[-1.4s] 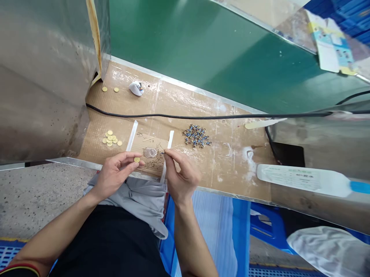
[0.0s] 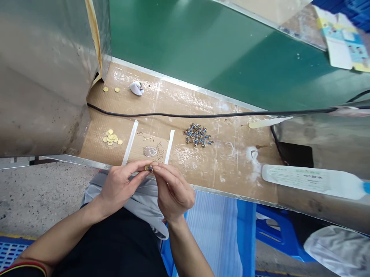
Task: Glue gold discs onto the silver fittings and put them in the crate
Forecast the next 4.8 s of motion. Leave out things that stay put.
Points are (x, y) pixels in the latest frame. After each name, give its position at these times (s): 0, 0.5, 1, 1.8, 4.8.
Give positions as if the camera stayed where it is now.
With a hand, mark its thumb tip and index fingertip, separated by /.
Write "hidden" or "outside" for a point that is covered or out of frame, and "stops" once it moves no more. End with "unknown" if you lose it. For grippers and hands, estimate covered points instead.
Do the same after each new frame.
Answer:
gold disc: (147, 168) (149, 171) (151, 172) (155, 174) hidden
small silver fitting: (151, 168) (151, 171) (149, 176) (155, 181) hidden
left hand: (148, 172)/(154, 162) (147, 174)/(157, 166) (146, 173)/(154, 168) (149, 175)/(155, 173) (135, 152)/(129, 148)
right hand: (156, 172)/(153, 168) (156, 176)/(154, 173) (153, 180)/(152, 179) (158, 175)/(157, 173) (212, 156)/(208, 151)

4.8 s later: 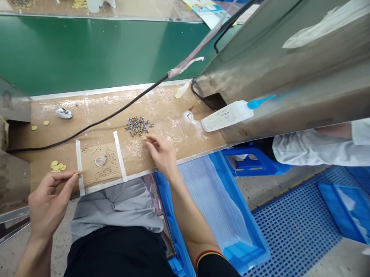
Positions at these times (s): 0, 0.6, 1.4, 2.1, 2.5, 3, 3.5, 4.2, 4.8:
gold disc: (79, 174) hidden hidden (86, 177) (87, 177) (86, 178) (86, 177) (88, 178) (93, 181)
small silver fitting: (145, 138) (142, 140) (132, 148) (101, 163) (100, 164) (100, 164) (101, 163) (102, 164) (92, 180)
left hand: (77, 175)/(73, 174) (82, 183)/(84, 178) (82, 177)/(89, 177) (86, 178)/(91, 171) (86, 179)/(93, 172) (86, 179)/(92, 171) (86, 179)/(92, 171) (89, 179)/(94, 172) (95, 183)/(95, 174)
right hand: (148, 143)/(145, 140) (146, 141)/(140, 140) (134, 150)/(132, 149) (107, 163)/(99, 162) (107, 165)/(98, 165) (106, 165)/(98, 164) (108, 163)/(100, 162) (109, 164)/(101, 163) (101, 181)/(90, 179)

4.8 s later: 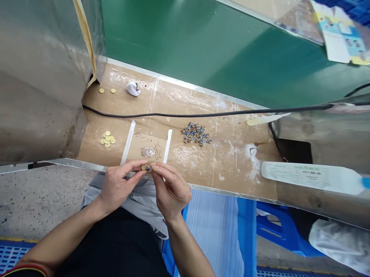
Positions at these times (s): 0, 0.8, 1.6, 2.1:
small silver fitting: (149, 168) (149, 171) (150, 177) (146, 182)
left hand: (145, 170)/(149, 161) (145, 172)/(150, 165) (145, 176)/(154, 172) (143, 177)/(151, 174)
right hand: (153, 171)/(152, 167) (154, 175)/(152, 172) (154, 182)/(154, 182) (149, 184)/(149, 184)

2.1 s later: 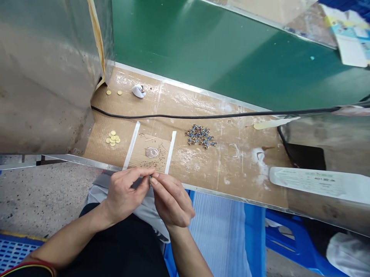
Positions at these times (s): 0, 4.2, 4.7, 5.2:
right hand: (153, 183)/(153, 181) (205, 180)/(208, 181) (205, 180)/(207, 182) (248, 200)/(232, 199)

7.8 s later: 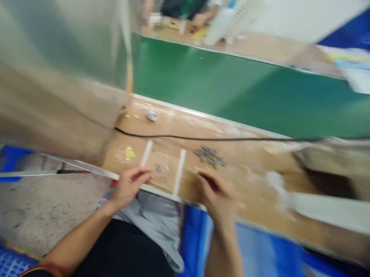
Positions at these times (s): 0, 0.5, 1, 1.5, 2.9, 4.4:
small silver fitting: hidden (179, 172) (175, 169) (173, 169) (178, 169) (171, 181)
left hand: (154, 175)/(155, 171) (160, 175)/(159, 170) (160, 177)/(161, 172) (159, 177)/(161, 172) (158, 175)/(161, 175) (162, 178)/(163, 178)
right hand: (193, 172)/(192, 168) (183, 175)/(181, 171) (180, 173)/(173, 169) (179, 173)/(173, 169) (183, 172)/(179, 167) (174, 184)/(173, 181)

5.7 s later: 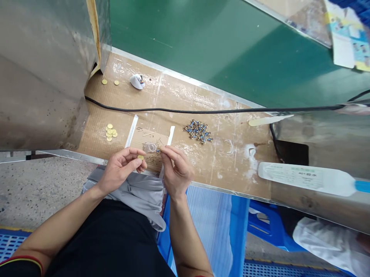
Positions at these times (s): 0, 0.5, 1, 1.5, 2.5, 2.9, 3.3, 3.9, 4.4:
gold disc: (140, 158) (143, 158) (146, 161) (146, 162) (148, 164) (148, 168) (150, 169) (153, 171) (157, 174)
small silver fitting: (158, 150) (163, 151) (150, 162) (150, 163) (149, 164) (150, 170) (149, 173) (153, 177) (157, 181)
left hand: (143, 159)/(146, 156) (147, 162)/(149, 154) (148, 165)/(151, 156) (149, 166)/(152, 157) (147, 167)/(153, 160) (146, 170)/(153, 164) (146, 172)/(153, 168) (148, 173)/(154, 171) (151, 175)/(157, 177)
right hand: (164, 153)/(159, 149) (167, 153)/(165, 148) (154, 163)/(152, 160) (154, 165)/(152, 160) (154, 168)/(150, 164) (152, 174)/(152, 172) (151, 178)/(150, 176) (158, 176)/(159, 170) (160, 176)/(159, 174)

